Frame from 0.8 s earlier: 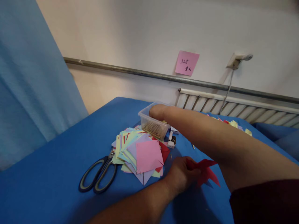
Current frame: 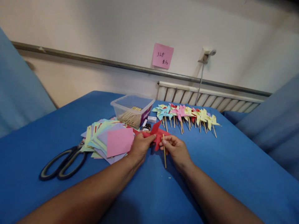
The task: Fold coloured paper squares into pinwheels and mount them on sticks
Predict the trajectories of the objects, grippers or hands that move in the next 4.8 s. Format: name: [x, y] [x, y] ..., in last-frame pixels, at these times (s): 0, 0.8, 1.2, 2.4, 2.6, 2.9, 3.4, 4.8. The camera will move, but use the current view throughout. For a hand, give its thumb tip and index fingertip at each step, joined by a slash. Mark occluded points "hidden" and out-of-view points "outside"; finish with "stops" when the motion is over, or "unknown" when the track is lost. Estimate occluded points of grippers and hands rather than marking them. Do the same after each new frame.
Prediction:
right hand: [161, 140]/[162, 141] [158, 143]/[161, 146] [158, 144]/[162, 147] [158, 143]/[164, 147] stops

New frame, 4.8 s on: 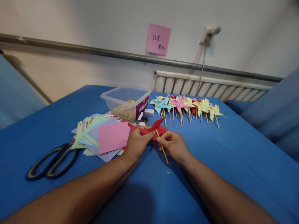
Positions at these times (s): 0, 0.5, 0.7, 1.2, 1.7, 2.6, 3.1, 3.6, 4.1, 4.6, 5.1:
red paper pinwheel: [155, 130] [155, 130] [155, 130] [155, 131] [156, 133] [158, 134] stops
wooden stick: [162, 147] [162, 148] [162, 148] [162, 149] [163, 152] [160, 154] [151, 151] [151, 151] [150, 152] [150, 151] [158, 138]
left hand: [157, 132]/[154, 130] [157, 130]/[153, 131] [157, 130]/[154, 131] [157, 130]/[153, 131] [158, 132]/[154, 134] [159, 133]/[154, 133] [163, 138]/[160, 135] [164, 138]/[159, 135] [164, 138]/[157, 134] stops
right hand: [154, 137]/[162, 142] [154, 138]/[161, 143] [155, 138]/[161, 143] [154, 138]/[161, 144] [160, 133]/[162, 130] [158, 137]/[160, 135] [159, 134]/[162, 136] [160, 132]/[164, 136] stops

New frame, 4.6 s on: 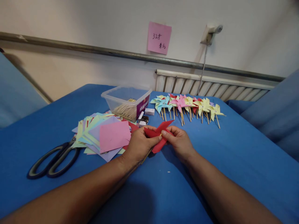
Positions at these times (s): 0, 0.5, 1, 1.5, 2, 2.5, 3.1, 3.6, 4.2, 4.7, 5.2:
red paper pinwheel: [159, 134] [159, 134] [161, 132] [166, 132] [163, 140] [159, 133] [161, 134] [158, 133] [159, 133] [159, 133] [161, 136]
wooden stick: [151, 150] [159, 137] [160, 135] [156, 144] [151, 163] [152, 151] [151, 152] [148, 150] [150, 150] stops
left hand: [165, 138]/[157, 131] [163, 137]/[157, 131] [165, 137]/[162, 135] [156, 131]/[162, 140] [164, 140]/[168, 141] [162, 134]/[159, 131] [161, 134]/[159, 135] [158, 131]/[156, 131] [158, 133]/[157, 133] [159, 134]/[156, 134] [162, 136]/[157, 137]
right hand: [161, 132]/[163, 136] [161, 132]/[164, 136] [164, 129]/[167, 133] [171, 128]/[169, 128] [167, 139]/[164, 135] [172, 123]/[166, 128] [160, 133]/[161, 133] [164, 131]/[166, 131] [169, 127]/[166, 132] [166, 130]/[166, 133] [163, 131]/[167, 136]

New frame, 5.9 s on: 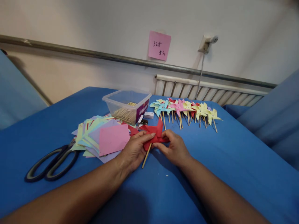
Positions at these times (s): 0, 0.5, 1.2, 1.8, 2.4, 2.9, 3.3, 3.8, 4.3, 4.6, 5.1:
red paper pinwheel: [155, 135] [153, 133] [154, 135] [155, 135] [156, 135] [156, 136] [158, 138] [162, 132] [162, 133] [161, 135] [162, 135]
wooden stick: [148, 152] [152, 153] [152, 156] [153, 155] [153, 156] [153, 156] [153, 157] [156, 154] [151, 153] [150, 155] [153, 156]
left hand: [156, 135]/[151, 135] [154, 134]/[152, 136] [157, 136]/[155, 139] [156, 136]/[156, 137] [159, 136]/[158, 135] [158, 136]/[159, 136] [159, 138]/[154, 142] [157, 133]/[159, 137] [159, 134]/[161, 138] stops
right hand: [154, 145]/[160, 141] [156, 142]/[160, 132] [156, 142]/[162, 127] [155, 144]/[160, 127] [156, 142]/[161, 123] [164, 133]/[165, 127] [159, 138]/[163, 132] [164, 135]/[166, 128] [164, 135]/[166, 128] [162, 136]/[165, 132] [164, 136]/[165, 131]

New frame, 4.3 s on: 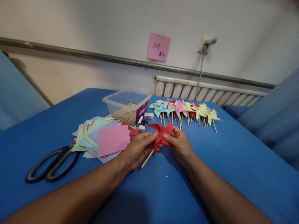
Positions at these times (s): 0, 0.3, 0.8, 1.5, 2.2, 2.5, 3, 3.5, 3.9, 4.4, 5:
left hand: [159, 135]/[161, 138] [161, 137]/[159, 139] [159, 135]/[161, 139] [159, 136]/[159, 139] [159, 136]/[158, 140] [163, 141]/[157, 133] [157, 138]/[158, 133] [156, 138]/[158, 134] [157, 137]/[158, 134] [158, 139]/[161, 132] [162, 142]/[163, 133]

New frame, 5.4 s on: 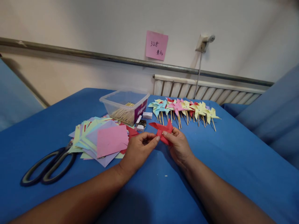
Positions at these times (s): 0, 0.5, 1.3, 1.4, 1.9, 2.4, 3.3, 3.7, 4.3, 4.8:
red paper pinwheel: [162, 131] [161, 131] [156, 143] [156, 143] [157, 142] [157, 143] [160, 137] [157, 142] [148, 129] [148, 129]
wooden stick: hidden hidden [150, 167] [150, 167] [153, 167] [153, 168] [152, 157] [150, 163] [143, 149] [147, 149]
left hand: [160, 138]/[159, 139] [159, 139]/[162, 138] [155, 131]/[153, 140] [154, 130]/[153, 140] [154, 133]/[155, 145] [157, 136]/[155, 145] [154, 131]/[160, 139] [160, 141]/[161, 141] [148, 129]/[147, 130] [149, 130]/[146, 132]
right hand: [163, 132]/[166, 130] [162, 133]/[165, 130] [157, 143]/[157, 137] [158, 143]/[158, 136] [158, 144]/[157, 138] [158, 146]/[156, 139] [161, 137]/[163, 132] [160, 136]/[160, 136] [156, 138]/[154, 140] [142, 155]/[148, 150]

